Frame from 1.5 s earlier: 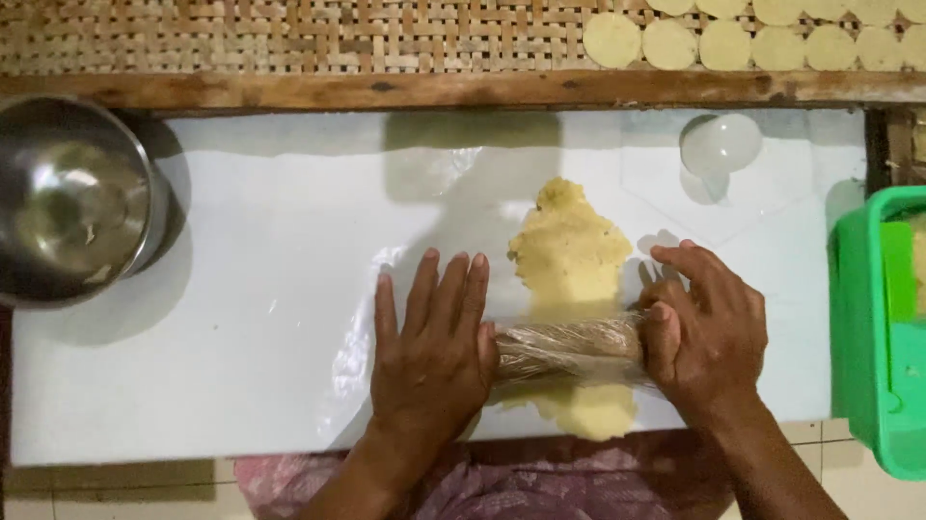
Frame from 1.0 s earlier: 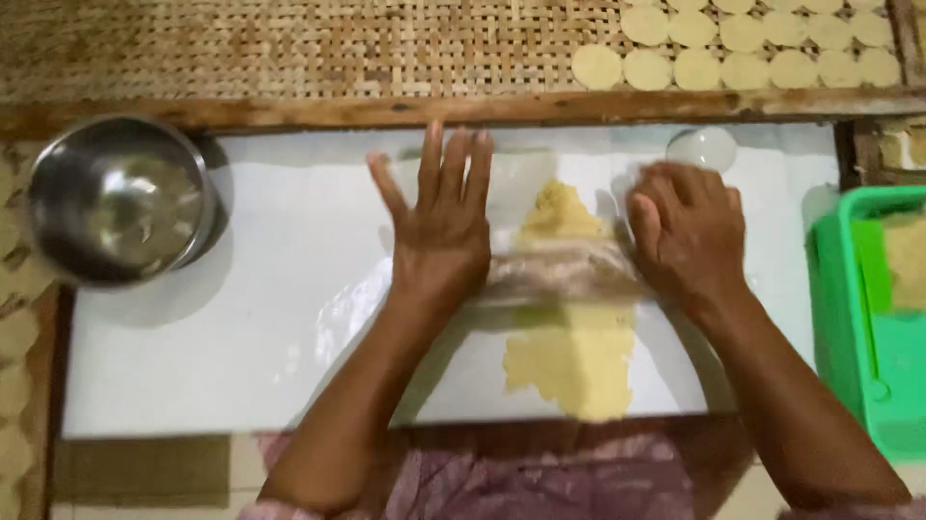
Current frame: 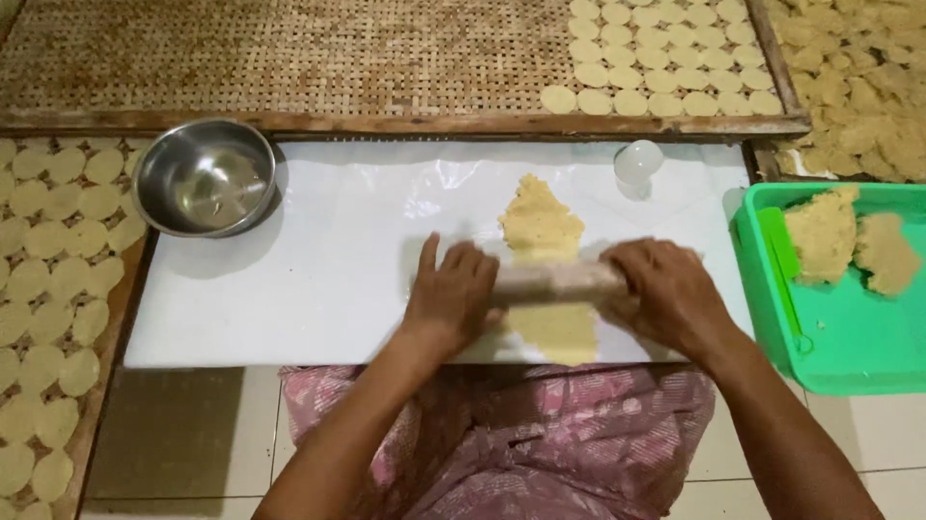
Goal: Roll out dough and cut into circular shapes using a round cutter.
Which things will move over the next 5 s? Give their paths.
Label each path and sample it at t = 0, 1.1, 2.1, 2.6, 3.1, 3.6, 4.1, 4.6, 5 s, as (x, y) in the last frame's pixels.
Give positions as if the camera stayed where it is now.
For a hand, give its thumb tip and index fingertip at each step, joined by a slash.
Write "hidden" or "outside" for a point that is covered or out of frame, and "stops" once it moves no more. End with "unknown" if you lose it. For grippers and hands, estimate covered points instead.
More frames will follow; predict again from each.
plastic-wrapped wooden rolling pin: (538, 285) (538, 205) (543, 267) (533, 303) (549, 289) (543, 326) (538, 305) (546, 270) (546, 289)
left hand: (495, 319)/(488, 269) (489, 168)/(495, 106) (511, 258)/(499, 218) (511, 303)/(490, 266) (494, 305)/(495, 257) (524, 350)/(498, 289) (498, 277)/(492, 236) (489, 239)/(485, 187) (506, 269)/(493, 217)
right hand: (607, 308)/(606, 259) (580, 147)/(579, 118) (612, 244)/(600, 213) (591, 308)/(593, 259) (629, 328)/(621, 259) (596, 350)/(604, 302) (622, 277)/(621, 293) (620, 218)/(621, 234) (605, 248)/(597, 228)

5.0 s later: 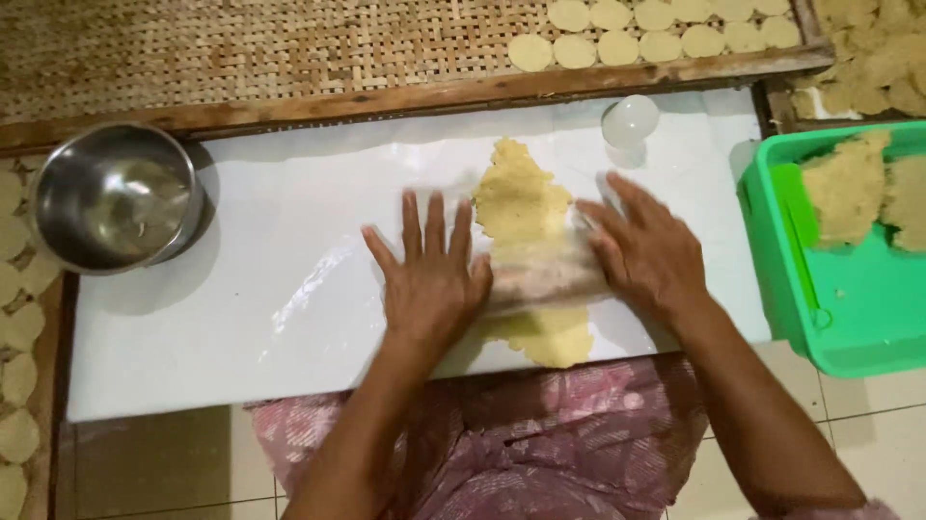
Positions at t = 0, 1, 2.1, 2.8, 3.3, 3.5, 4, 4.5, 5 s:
plastic-wrapped wooden rolling pin: (528, 280) (515, 269) (515, 219) (521, 265) (527, 241) (517, 234) (496, 240) (523, 318) (520, 325)
left hand: (482, 261)/(462, 204) (501, 280)/(462, 219) (464, 202)/(450, 134) (473, 279)/(476, 240) (463, 283)/(462, 230) (450, 280)/(447, 225) (432, 289)/(426, 233) (469, 309)/(480, 292) (483, 308)/(461, 297)
right hand: (591, 229)/(582, 203) (576, 262)/(593, 226) (565, 162)/(556, 122) (581, 275)/(595, 215) (554, 352)/(563, 328) (558, 328)/(571, 318) (631, 280)/(631, 271) (612, 363)/(598, 300) (595, 326)/(606, 300)

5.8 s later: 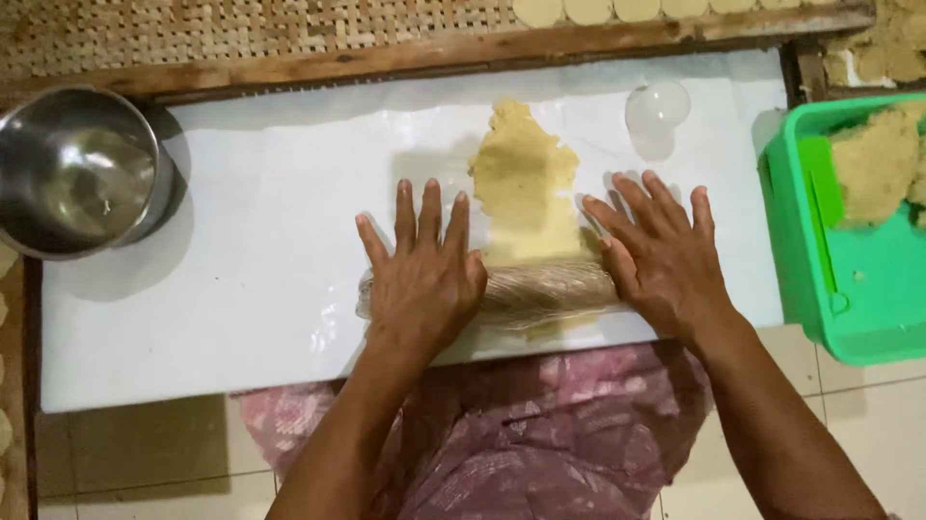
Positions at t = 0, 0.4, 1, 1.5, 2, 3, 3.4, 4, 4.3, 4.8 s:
plastic-wrapped wooden rolling pin: (518, 289) (518, 303) (521, 325) (543, 257) (529, 305) (532, 273) (541, 279) (526, 160) (505, 130) (528, 160)
left hand: (474, 256)/(458, 201) (475, 292)/(448, 244) (479, 319)/(454, 266) (484, 289)/(469, 217) (511, 320)/(470, 245) (503, 267)/(471, 205) (481, 305)/(480, 259) (493, 118)/(448, 52) (406, 31)/outside (450, 129)/(439, 46)
right hand: (601, 239)/(587, 204) (626, 274)/(609, 230) (618, 310)/(630, 254) (647, 290)/(659, 222) (596, 321)/(616, 259) (594, 278)/(608, 206) (623, 298)/(630, 239) (592, 95)/(608, 88) outside/(584, 1) (616, 38)/outside

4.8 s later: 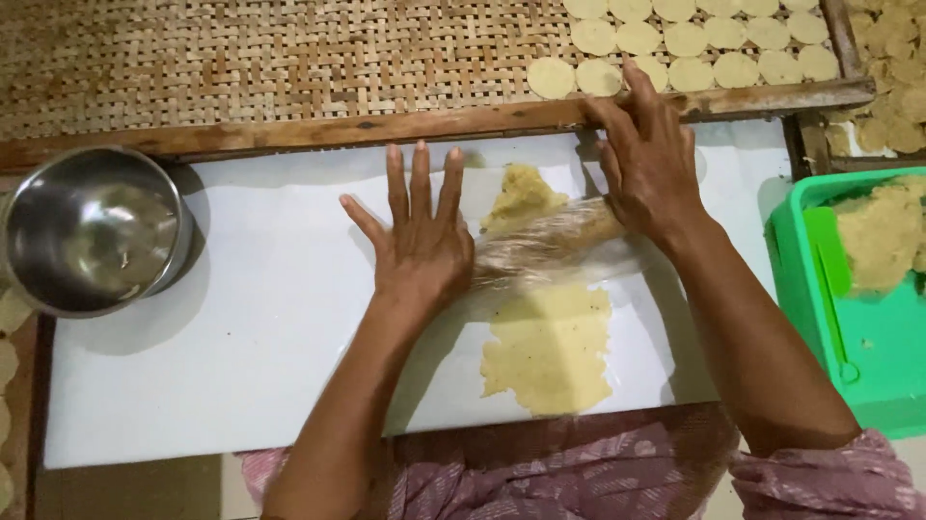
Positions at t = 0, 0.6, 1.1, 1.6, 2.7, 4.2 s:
plastic-wrapped wooden rolling pin: (530, 250) (539, 291) (566, 291) (533, 278) (540, 372) (570, 323)
left hand: (457, 220)/(449, 151) (510, 305)/(476, 247) (503, 329)/(503, 268) (476, 320)/(468, 260) (521, 388)/(498, 321) (521, 352)/(510, 278)
right hand: (609, 145)/(587, 101) (644, 237)/(638, 185) (592, 374)/(620, 337) (568, 375)/(583, 368) (625, 354)/(612, 309) (672, 363)/(673, 293)

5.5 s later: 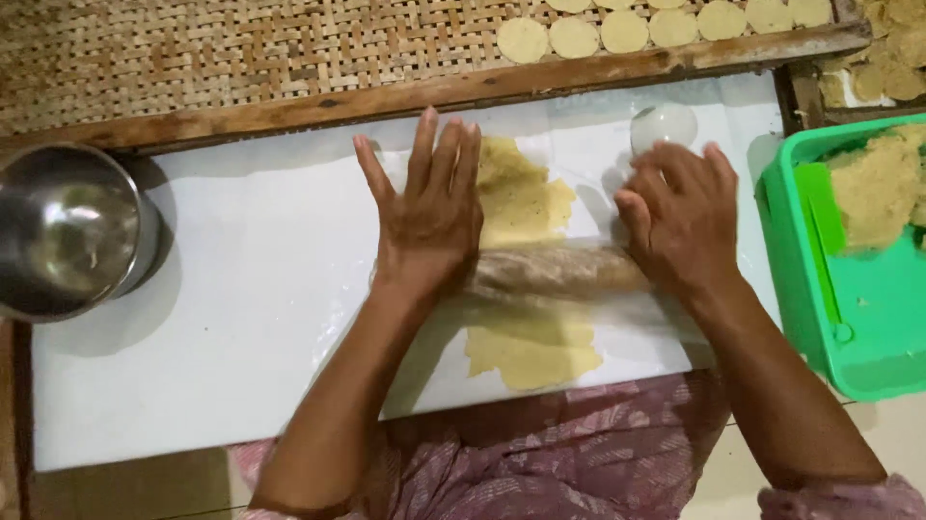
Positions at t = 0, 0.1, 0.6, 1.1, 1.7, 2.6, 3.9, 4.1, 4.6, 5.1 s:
plastic-wrapped wooden rolling pin: (535, 273) (534, 274) (538, 340) (532, 296) (517, 246) (523, 273) (500, 218) (505, 224) (514, 239) (517, 259)
left hand: (464, 187)/(475, 123) (464, 196)/(476, 123) (522, 356)/(484, 296) (474, 322)/(488, 274) (504, 238)/(478, 162) (484, 309)/(477, 252) (467, 215)/(430, 170) (478, 226)/(437, 182) (489, 254)/(447, 204) (496, 284)/(462, 224)
right hand: (613, 195)/(634, 197) (611, 202)/(621, 189) (599, 353)/(607, 291) (596, 323)/(603, 269) (609, 212)/(611, 232) (586, 290)/(595, 232) (563, 143)/(535, 109) (572, 153)/(551, 115) (592, 176)/(578, 138) (614, 209)/(603, 162)

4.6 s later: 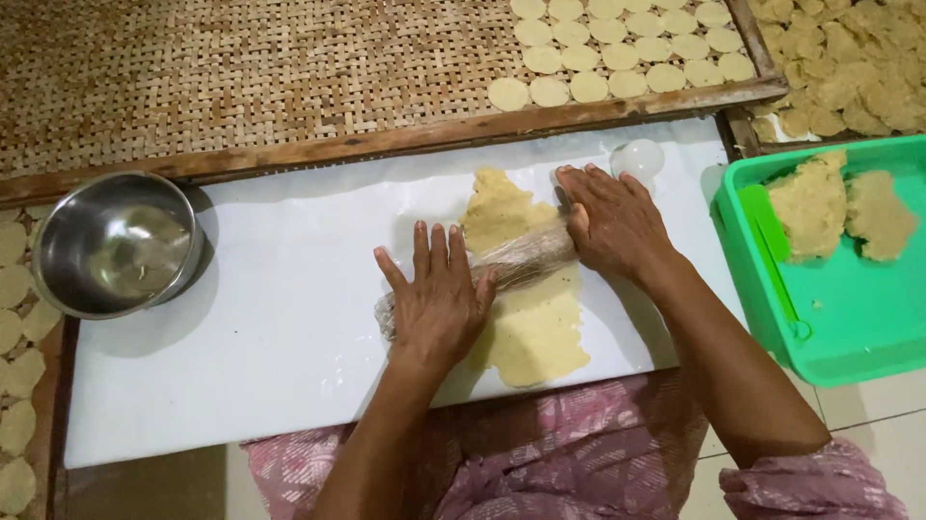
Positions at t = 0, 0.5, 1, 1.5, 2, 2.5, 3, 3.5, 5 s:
plastic-wrapped wooden rolling pin: (512, 264) (517, 282) (524, 318) (534, 303) (516, 369) (499, 308) (507, 284) (517, 360) (505, 201)
left hand: (491, 274)/(452, 234) (498, 302)/(466, 250) (504, 366)/(484, 305) (475, 329)/(483, 281) (490, 397)/(445, 331) (438, 284)/(424, 221) (433, 234)/(424, 167) (467, 388)/(455, 333) (415, 148)/(436, 73)
right hand: (577, 208)/(564, 179) (599, 234)/(586, 197) (622, 310)/(620, 253) (619, 324)/(605, 269) (576, 385)/(589, 331) (584, 248)/(582, 259) (566, 219)/(557, 193) (588, 376)/(585, 325) (558, 122)/(560, 92)

